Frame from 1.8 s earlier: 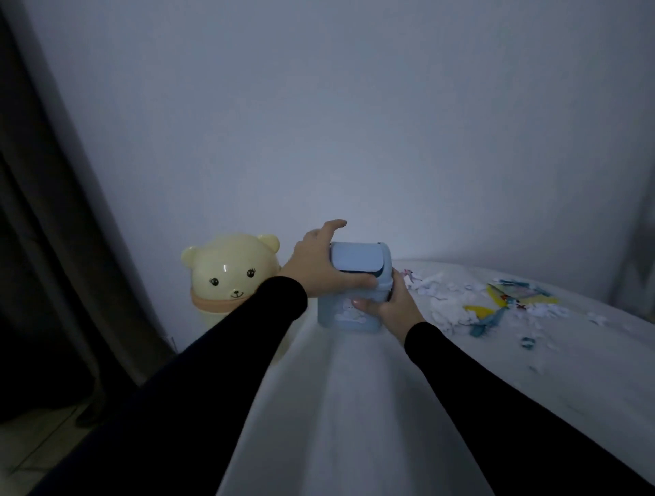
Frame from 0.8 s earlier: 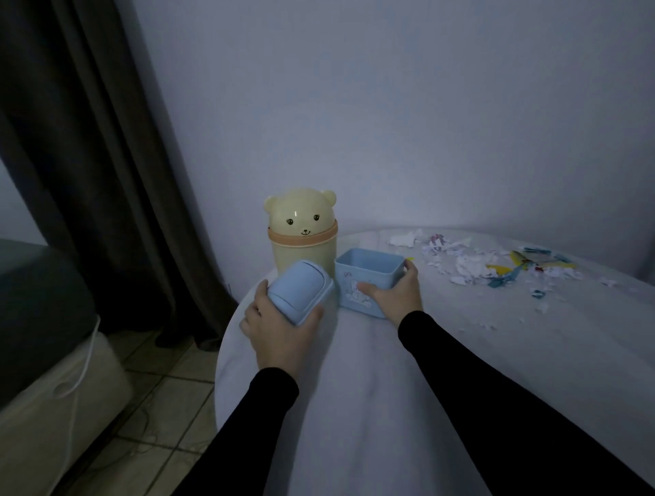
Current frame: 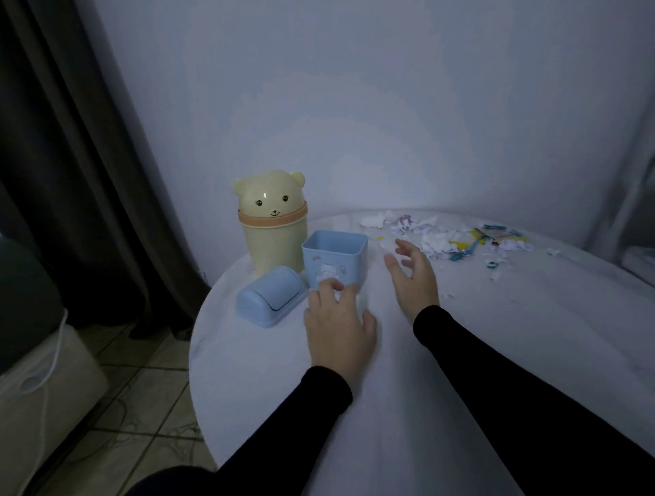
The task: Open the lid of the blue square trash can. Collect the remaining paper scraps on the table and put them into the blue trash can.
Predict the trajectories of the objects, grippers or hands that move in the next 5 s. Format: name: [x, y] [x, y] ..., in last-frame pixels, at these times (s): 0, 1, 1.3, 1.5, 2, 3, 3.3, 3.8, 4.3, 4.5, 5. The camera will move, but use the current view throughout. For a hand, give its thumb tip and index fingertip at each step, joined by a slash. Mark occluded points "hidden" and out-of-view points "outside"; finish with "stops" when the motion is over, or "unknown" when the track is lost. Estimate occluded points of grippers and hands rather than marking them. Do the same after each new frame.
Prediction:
large bunch of white and colored paper scraps: [450, 238] [450, 238] [448, 239] [452, 236] [453, 239] [467, 248] [455, 249] [444, 255] [442, 262] [442, 264] [455, 277]
left hand: [366, 315]/[357, 298] [394, 241]/[363, 238] [416, 237]/[398, 245] [418, 231]/[411, 233] [422, 221]/[408, 220] [443, 231]/[432, 240] [425, 218]/[408, 217] [407, 224]/[402, 234] [437, 220]/[416, 219] [445, 232]/[436, 223] [454, 233]/[451, 241]
right hand: [388, 256]/[395, 242] [490, 239]/[516, 230] [492, 239]/[518, 238] [496, 230]/[509, 231] [503, 241]/[528, 235] [504, 241]/[528, 235] [491, 232]/[498, 222] [483, 227]/[489, 218] [468, 221]/[488, 223] [460, 227]/[465, 226] [474, 231]/[466, 235]

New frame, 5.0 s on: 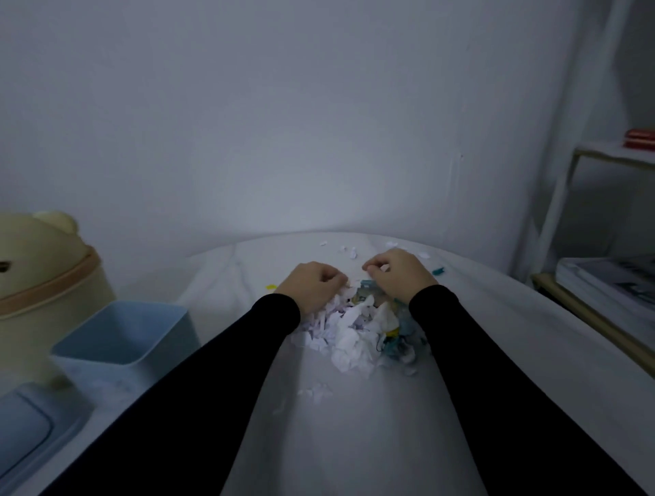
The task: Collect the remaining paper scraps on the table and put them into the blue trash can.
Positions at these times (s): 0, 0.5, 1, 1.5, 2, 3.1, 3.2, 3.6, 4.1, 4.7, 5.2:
large bunch of white and colored paper scraps: [358, 328] [362, 327] [357, 336] [359, 335] [358, 335] [366, 357] [368, 365] [357, 358] [355, 355] [358, 356] [366, 359]
left hand: [344, 274]/[344, 283] [346, 247]/[322, 237] [357, 250]/[343, 253] [352, 252]/[342, 258] [347, 259]/[355, 263] [364, 297]/[350, 324] [361, 305]/[358, 321] [289, 285]/[298, 283] [309, 280]/[308, 302] [335, 283]/[345, 283] [337, 314]/[340, 307]
right hand: [371, 266]/[365, 271] [404, 256]/[414, 245] [374, 246]/[380, 235] [367, 252]/[381, 261] [371, 267]/[373, 274] [369, 293]/[370, 303] [365, 298]/[360, 299] [391, 295]/[392, 290] [375, 295]/[380, 284] [375, 299]/[389, 279] [358, 296]/[370, 302]

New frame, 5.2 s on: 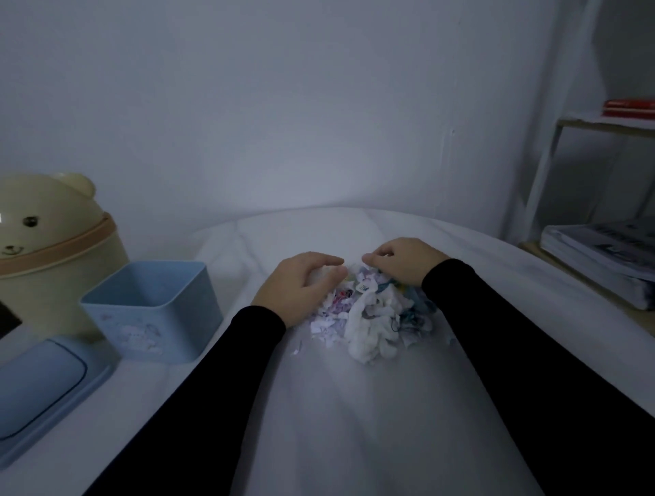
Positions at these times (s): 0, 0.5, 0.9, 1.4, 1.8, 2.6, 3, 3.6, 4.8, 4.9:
large bunch of white and colored paper scraps: [370, 312] [357, 319] [344, 310] [349, 319] [348, 328] [336, 339] [326, 337] [331, 335] [313, 324] [309, 314]
left hand: [345, 266]/[345, 265] [336, 347]/[328, 295] [342, 334]/[324, 291] [326, 246]/[325, 248] [336, 266]/[341, 275] [332, 357]/[319, 300] [303, 346]/[301, 288] [311, 356]/[291, 300] [275, 332]/[292, 310] [269, 323]/[282, 295]
right hand: [361, 255]/[372, 263] [384, 291]/[386, 277] [356, 314]/[362, 278] [364, 250]/[390, 243] [341, 271]/[345, 266] [342, 299]/[349, 296] [320, 305]/[322, 251] [334, 325]/[337, 276] [331, 311]/[360, 325] [341, 294]/[359, 304]

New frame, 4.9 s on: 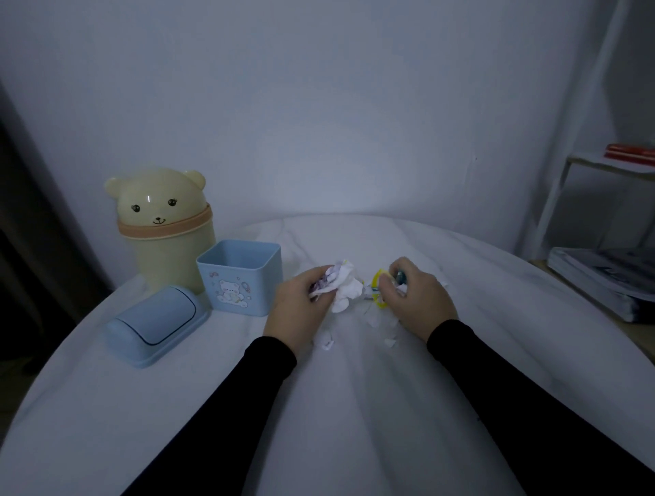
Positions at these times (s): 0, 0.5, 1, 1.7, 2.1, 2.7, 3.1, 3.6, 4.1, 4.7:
large bunch of white and colored paper scraps: [358, 286] [329, 242] [235, 214] [228, 249] [227, 259] [230, 257] [237, 264] stops
left hand: [331, 288]/[341, 270] [303, 248]/[308, 232] [231, 225]/[232, 214] [228, 260]/[227, 243] [222, 266]/[234, 251] [221, 240]/[225, 232] [245, 252]/[247, 238] [225, 266]/[226, 260] [223, 237]/[231, 235] [298, 336]/[283, 338]
right hand: [382, 275]/[395, 283] [366, 205]/[365, 231] [249, 176]/[249, 193] [231, 222]/[245, 238] [225, 238]/[231, 255] [226, 260]/[230, 200] [229, 257]/[254, 250] [247, 251]/[247, 255] [264, 235]/[258, 227] [332, 329]/[330, 320]

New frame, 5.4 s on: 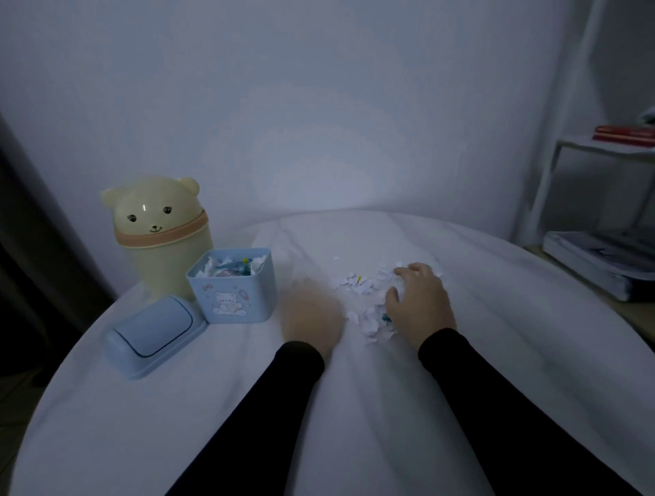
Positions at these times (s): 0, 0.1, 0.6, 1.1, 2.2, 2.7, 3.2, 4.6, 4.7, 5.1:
small bunch of white and teal paper scraps: [374, 302] [378, 300] [383, 297] [382, 289] [370, 308] [380, 303] [370, 299] [371, 304] stops
left hand: [323, 300]/[304, 285] [326, 296]/[312, 291] [393, 323]/[347, 281] [369, 278]/[342, 252] [366, 304]/[366, 301] [363, 316]/[359, 292] [366, 309]/[355, 285] [380, 321]/[374, 290] [376, 315]/[366, 310] [351, 304]/[356, 297]
right hand: [394, 291]/[399, 270] [398, 294]/[417, 272] [403, 298]/[423, 272] [398, 278]/[423, 260] [374, 293]/[370, 294] [378, 317]/[390, 278] [367, 300]/[379, 277] [368, 314]/[365, 278] [372, 315]/[363, 281] [375, 306]/[368, 292]

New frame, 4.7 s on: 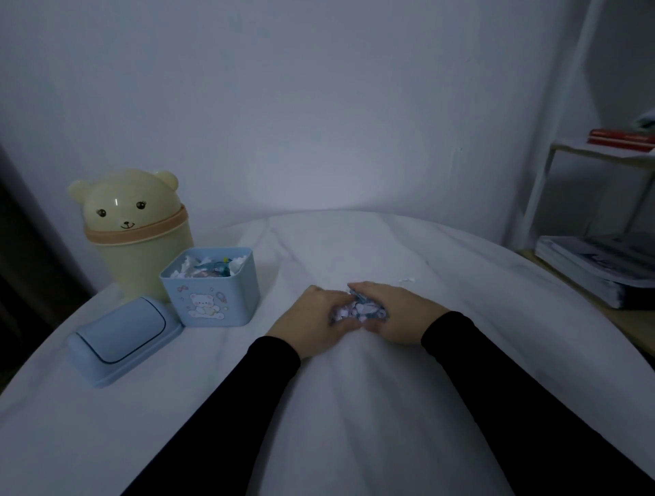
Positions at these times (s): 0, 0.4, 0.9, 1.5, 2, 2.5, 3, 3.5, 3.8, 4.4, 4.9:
small bunch of white and teal paper scraps: [358, 309] [353, 310] [350, 305] [238, 236] [206, 260] [203, 263] [207, 265] [216, 271] [205, 268] stops
left hand: [362, 320]/[352, 315] [337, 309]/[342, 301] [326, 304]/[330, 300] [228, 247]/[236, 240] [201, 264]/[198, 249] [190, 260]/[197, 239] [201, 249]/[200, 245] [213, 263]/[205, 277] [195, 253]/[195, 264] [288, 289]/[279, 294] [322, 304]/[277, 303]
right hand: [358, 320]/[350, 284] [362, 310]/[355, 296] [377, 291]/[366, 286] [243, 222]/[242, 209] [211, 242]/[203, 241] [220, 258]/[193, 242] [233, 243]/[204, 233] [213, 266]/[226, 266] [226, 265]/[227, 268] [352, 289]/[350, 284] [361, 310]/[383, 297]

